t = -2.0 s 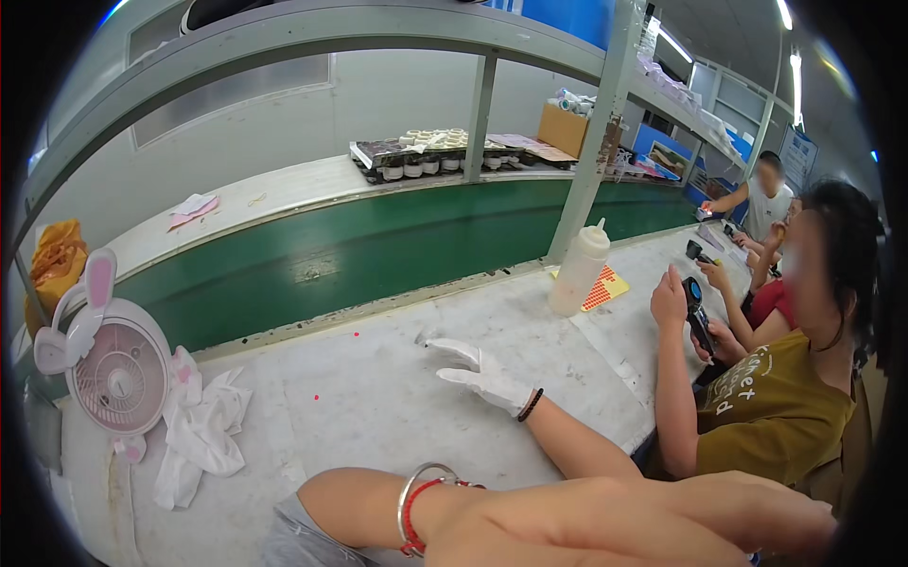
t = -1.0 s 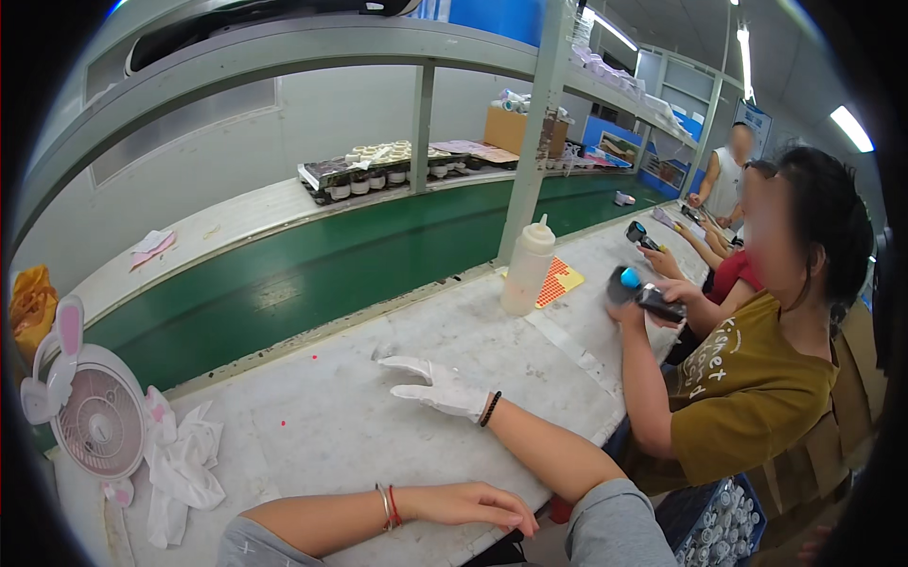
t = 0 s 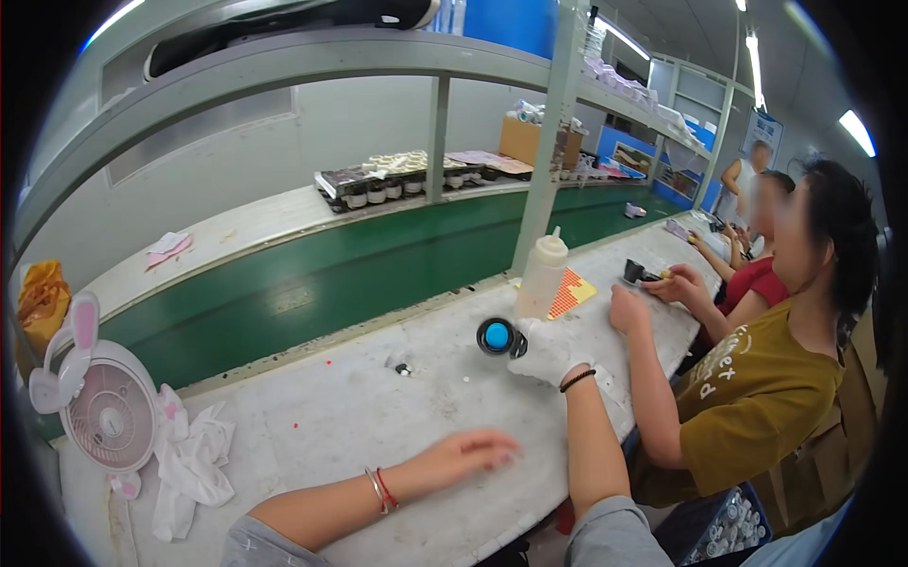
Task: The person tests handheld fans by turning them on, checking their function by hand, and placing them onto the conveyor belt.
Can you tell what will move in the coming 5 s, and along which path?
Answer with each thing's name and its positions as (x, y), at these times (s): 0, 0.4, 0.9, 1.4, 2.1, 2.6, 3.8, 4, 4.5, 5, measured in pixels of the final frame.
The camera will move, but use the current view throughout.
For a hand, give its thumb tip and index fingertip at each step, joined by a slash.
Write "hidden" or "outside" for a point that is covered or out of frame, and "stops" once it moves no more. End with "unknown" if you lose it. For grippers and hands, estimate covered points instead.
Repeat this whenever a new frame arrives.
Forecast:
black handheld fan with blue center: (516, 342) (463, 347) (474, 355) (465, 369) (456, 369) (464, 370) (449, 364) (450, 364) (304, 289) (222, 332)
left hand: (501, 450)/(515, 452) (473, 405)/(444, 365) (475, 418)/(467, 379) (430, 387)/(468, 387) (425, 382)/(470, 391) (432, 373)/(472, 385) (422, 371)/(466, 385) (435, 386)/(466, 386) (313, 314)/(293, 303) (213, 267)/(172, 107)
right hand: (521, 363)/(519, 328) (468, 324)/(457, 327) (479, 334)/(489, 293) (496, 316)/(485, 295) (464, 358)/(482, 296) (503, 309)/(483, 300) (493, 307)/(472, 297) (491, 310)/(472, 301) (452, 342)/(451, 330) (458, 352)/(458, 337)

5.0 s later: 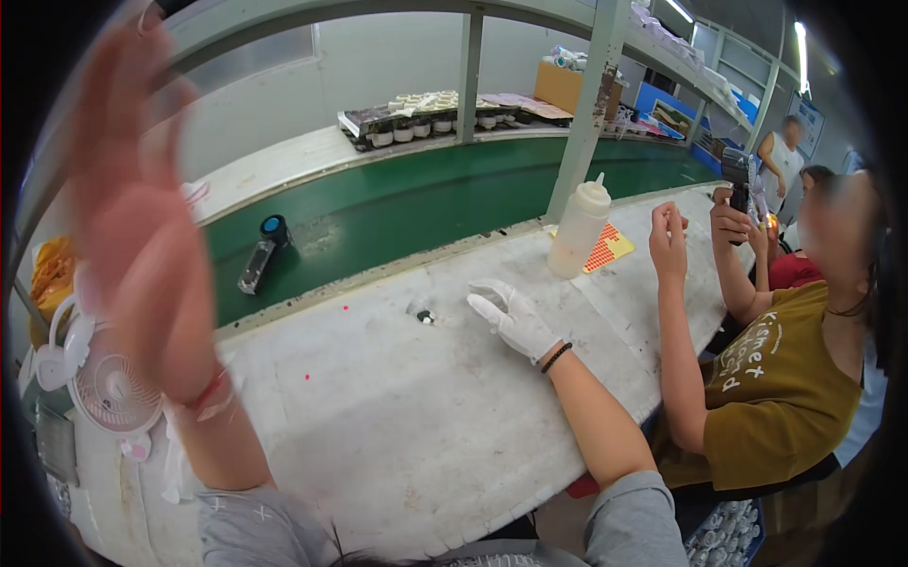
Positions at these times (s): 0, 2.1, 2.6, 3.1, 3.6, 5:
right hand: (473, 302)/(473, 284) (454, 314)/(453, 305) (445, 315)/(445, 304) (449, 321)/(449, 309) (442, 307)/(423, 299) (447, 303)/(428, 306)

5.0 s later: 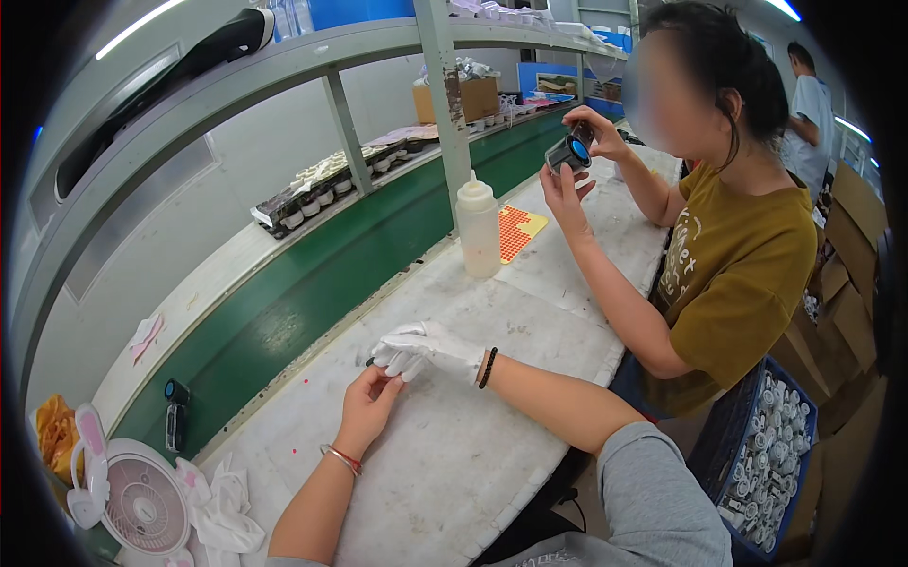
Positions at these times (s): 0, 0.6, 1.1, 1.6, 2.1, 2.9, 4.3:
left hand: (399, 379)/(399, 376) (401, 375)/(402, 376) (395, 376)/(391, 364) (397, 378)/(390, 361) (381, 370)/(386, 361) (385, 375)/(385, 362) (390, 373)/(388, 362)
right hand: (390, 339)/(379, 348) (389, 353)/(378, 355) (385, 362)/(374, 363) (387, 357)/(371, 359) (386, 369)/(373, 370) (388, 374)/(377, 374) (388, 372)/(379, 376)

